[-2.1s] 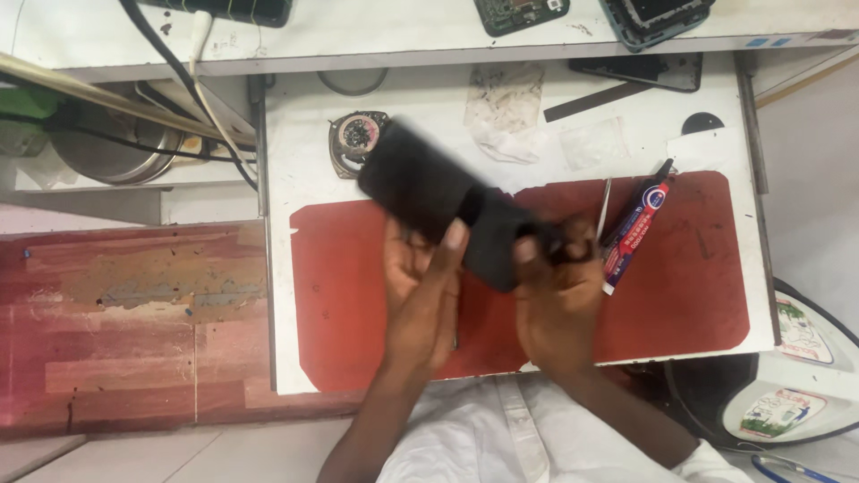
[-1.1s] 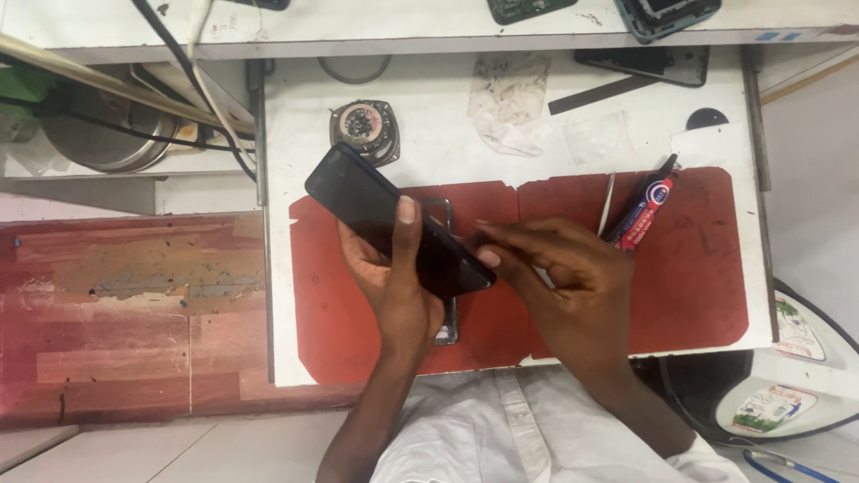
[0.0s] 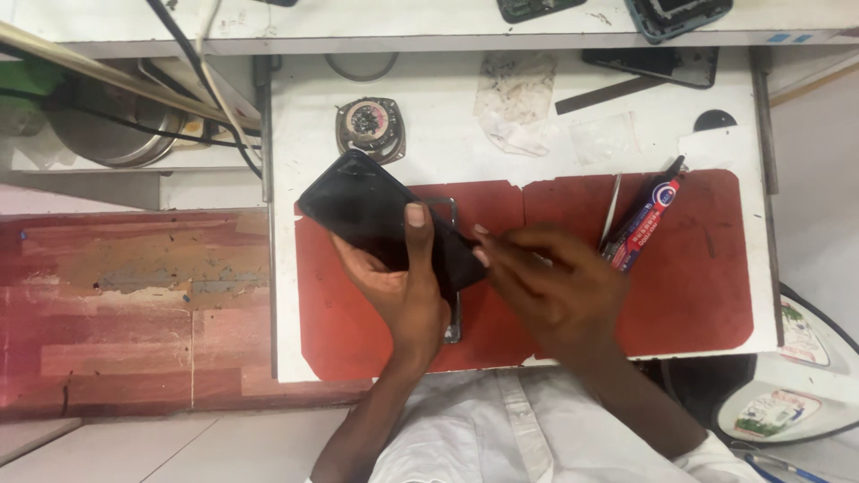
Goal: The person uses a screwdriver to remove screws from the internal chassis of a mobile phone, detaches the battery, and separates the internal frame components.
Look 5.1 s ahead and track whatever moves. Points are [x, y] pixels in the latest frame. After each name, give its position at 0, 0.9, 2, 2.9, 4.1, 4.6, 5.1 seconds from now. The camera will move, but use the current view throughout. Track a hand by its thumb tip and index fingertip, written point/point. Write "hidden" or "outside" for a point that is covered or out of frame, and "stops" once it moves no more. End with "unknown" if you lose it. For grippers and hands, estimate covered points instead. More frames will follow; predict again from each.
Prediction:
black smartphone: [392, 221] [391, 224] [428, 247] [452, 254] [444, 251] [458, 248] [455, 257]
small dark pry pick: hidden hidden hidden [487, 207] [504, 218] [515, 207] [528, 196]
left hand: [416, 210]/[362, 190] [405, 212]/[356, 189] [459, 241]/[399, 198] [459, 229]/[448, 196] [514, 262]/[454, 214] [526, 260]/[448, 203] [490, 273]/[438, 186]
right hand: [484, 252]/[484, 224] [502, 270]/[500, 239] [506, 253]/[504, 230] [502, 214]/[509, 183] [514, 226]/[521, 197] [532, 254]/[552, 235] [544, 194]/[544, 168]

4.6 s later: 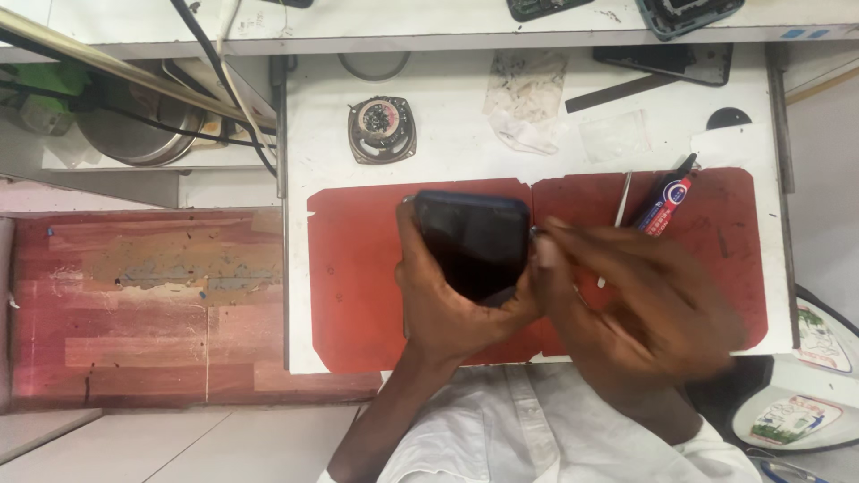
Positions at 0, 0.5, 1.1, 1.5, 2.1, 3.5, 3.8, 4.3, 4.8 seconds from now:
black smartphone: [471, 244] [468, 253] [470, 242] [472, 250] [489, 256] [506, 285] [489, 268] [466, 263] [471, 279]
small dark pry pick: [529, 204] [541, 193] [545, 216] [548, 227] hidden hidden [556, 249] [525, 240] hidden
left hand: [539, 258]/[462, 199] [502, 270]/[453, 184] [514, 279]/[447, 177] [517, 274]/[443, 186] [502, 273]/[463, 206] [517, 311]/[472, 227] [540, 298]/[471, 208] [516, 291]/[453, 199] [523, 289]/[440, 235]
right hand: [545, 251]/[565, 233] [558, 192]/[559, 165] [559, 213]/[574, 189] [555, 225]/[588, 202] [571, 252]/[574, 231] [576, 280]/[572, 256] [573, 241]/[574, 220] [540, 247]/[549, 223] [540, 259]/[550, 248]

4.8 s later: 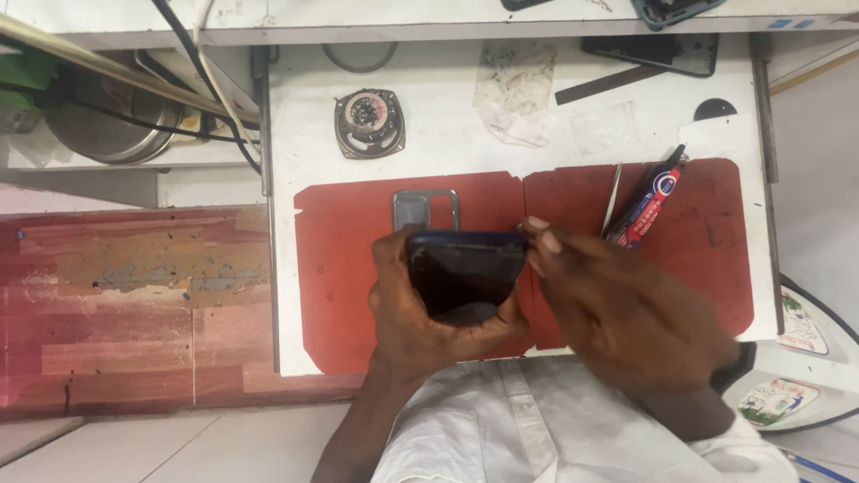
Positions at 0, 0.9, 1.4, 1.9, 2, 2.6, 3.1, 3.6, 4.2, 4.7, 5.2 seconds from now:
black smartphone: [464, 272] [489, 250] [506, 263] [504, 266] [504, 268] [512, 267] [527, 290] [533, 282] [533, 302] [430, 281] [460, 276]
black inner phone frame: hidden hidden hidden hidden hidden hidden hidden hidden hidden [430, 263] [457, 259]
white and yellow phone battery: hidden hidden hidden hidden hidden hidden hidden hidden hidden [439, 311] [470, 308]
left hand: [517, 282]/[431, 228] [493, 279]/[459, 206] [501, 289]/[485, 206] [516, 289]/[480, 204] [516, 289]/[483, 203] [516, 290]/[495, 207] [526, 328]/[517, 230] [521, 307]/[513, 273] [537, 360]/[527, 249] [385, 248]/[462, 157] [432, 242]/[433, 172]
right hand: [536, 251]/[547, 240] [565, 235]/[569, 208] [544, 229]/[548, 199] [552, 233]/[559, 207] [551, 236]/[558, 210] [544, 244]/[543, 228] [541, 244]/[538, 220] [547, 252]/[528, 229] [564, 266]/[563, 241] [567, 198]/[567, 172] [490, 260]/[495, 181]

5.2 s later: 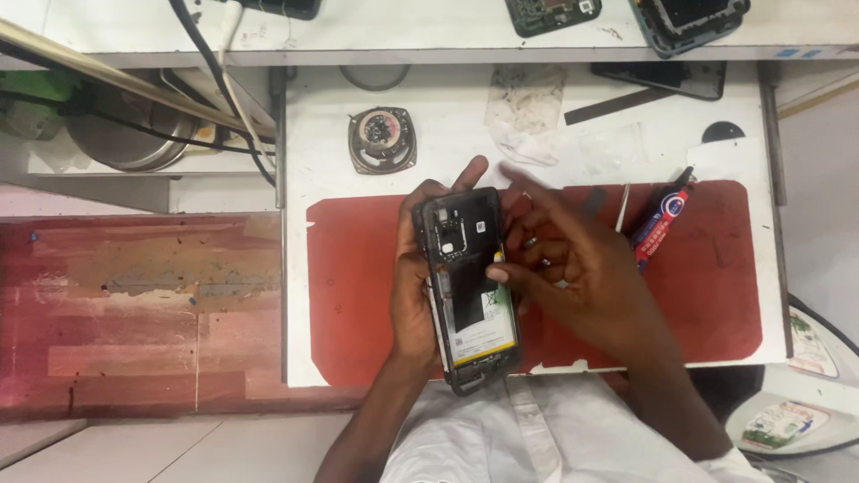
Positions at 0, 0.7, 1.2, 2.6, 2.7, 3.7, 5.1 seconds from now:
black smartphone: [468, 288] [472, 355] [458, 332] [441, 273] [442, 273] [445, 277] [339, 323]
black inner phone frame: [466, 271] [502, 332] [497, 306] [454, 272] [456, 272] [463, 266] [426, 271]
white and yellow phone battery: [478, 319] [479, 380] [464, 346] [454, 331] [455, 331] [456, 316] [352, 341]
left hand: [442, 254]/[443, 187] [464, 328]/[466, 285] [442, 266]/[438, 253] [378, 253]/[445, 191] [372, 258]/[445, 191] [379, 247]/[428, 168] [238, 265]/[290, 227]
right hand: [497, 273]/[503, 197] [515, 347]/[514, 290] [528, 300]/[523, 225] [449, 287]/[446, 261] [449, 288]/[446, 262] [475, 266]/[472, 215] [456, 277]/[461, 220]

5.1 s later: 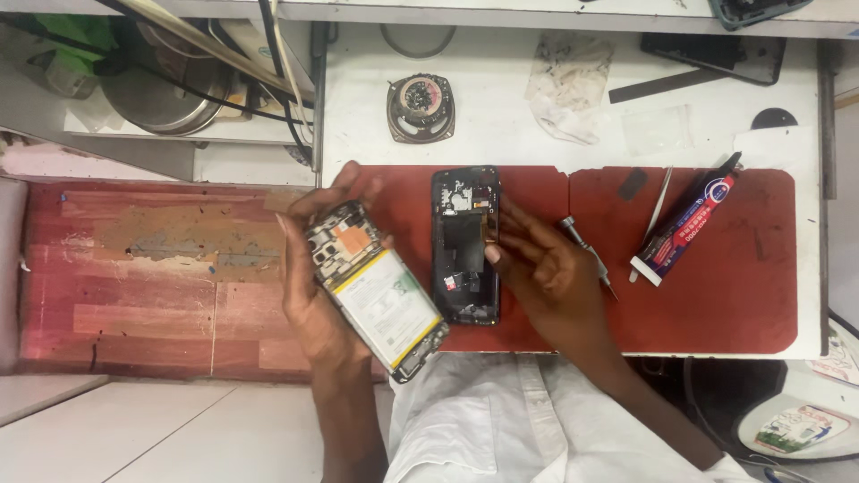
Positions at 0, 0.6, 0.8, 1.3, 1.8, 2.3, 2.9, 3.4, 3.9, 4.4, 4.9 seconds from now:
black smartphone: [374, 291] [485, 257] [511, 247] [543, 222] [540, 229] [526, 230] [506, 235] [509, 249] [489, 231] [452, 226] [358, 253]
black inner phone frame: [466, 246] [482, 270] [488, 279] [505, 305] stops
white and yellow phone battery: [387, 310] [488, 286] [517, 272] [554, 253] [547, 256] [537, 257] [525, 263] [534, 271] [560, 297] [572, 253] [564, 230]
left hand: [280, 224]/[333, 190] [405, 170]/[476, 136] [510, 220]/[463, 153] [557, 217]/[568, 192] [528, 213]/[566, 179] [476, 189]/[458, 107] [427, 224]/[492, 134] [433, 258]/[506, 151] [411, 253]/[479, 141] [331, 208]/[425, 125] [234, 245]/[303, 160]
right hand: [491, 256]/[500, 199] [528, 281]/[500, 263] [536, 277]/[510, 254] [570, 265]/[550, 244] [565, 264]/[545, 245] [575, 254]/[550, 226] [554, 225]/[556, 205] [567, 239]/[567, 218] [620, 265]/[606, 264] [592, 254]/[572, 220] [562, 224]/[565, 201]

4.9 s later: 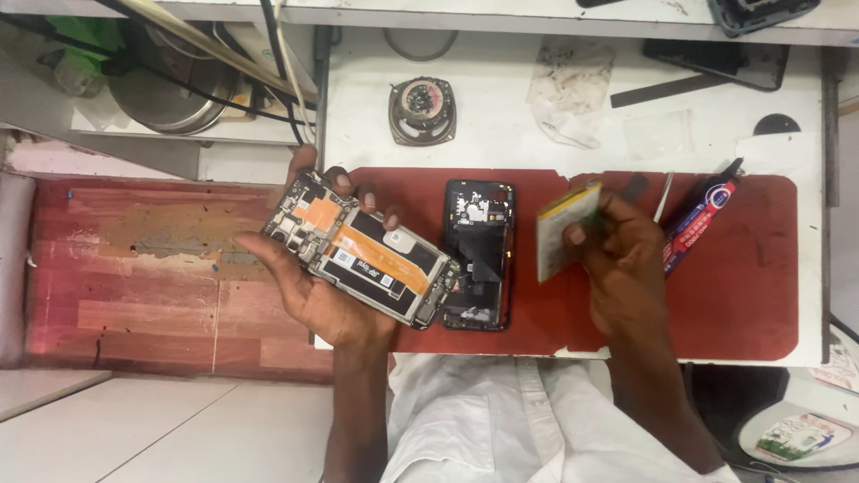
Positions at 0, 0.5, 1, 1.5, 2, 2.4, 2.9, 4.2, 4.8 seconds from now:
black smartphone: [360, 251] [384, 261] [440, 250] [496, 234] [532, 211] [530, 224] [538, 218] [582, 187] [517, 235]
white and yellow phone battery: [566, 231] [519, 202] [508, 216] hidden hidden hidden hidden [496, 217] hidden
left hand: [237, 242]/[307, 159] [278, 234]/[341, 174] [336, 196]/[414, 140] [414, 162]/[461, 100] [506, 194]/[503, 178] [491, 202]/[500, 170] [495, 212]/[515, 187] [574, 365]/[576, 343] [478, 249]/[505, 148]
right hand: [565, 225]/[568, 202] [533, 196]/[527, 180] [514, 210]/[512, 178] [541, 255]/[526, 224] [558, 247]/[559, 203] [548, 261]/[556, 214] [560, 245]/[564, 201] [600, 212]/[607, 173] [571, 225]/[566, 193]

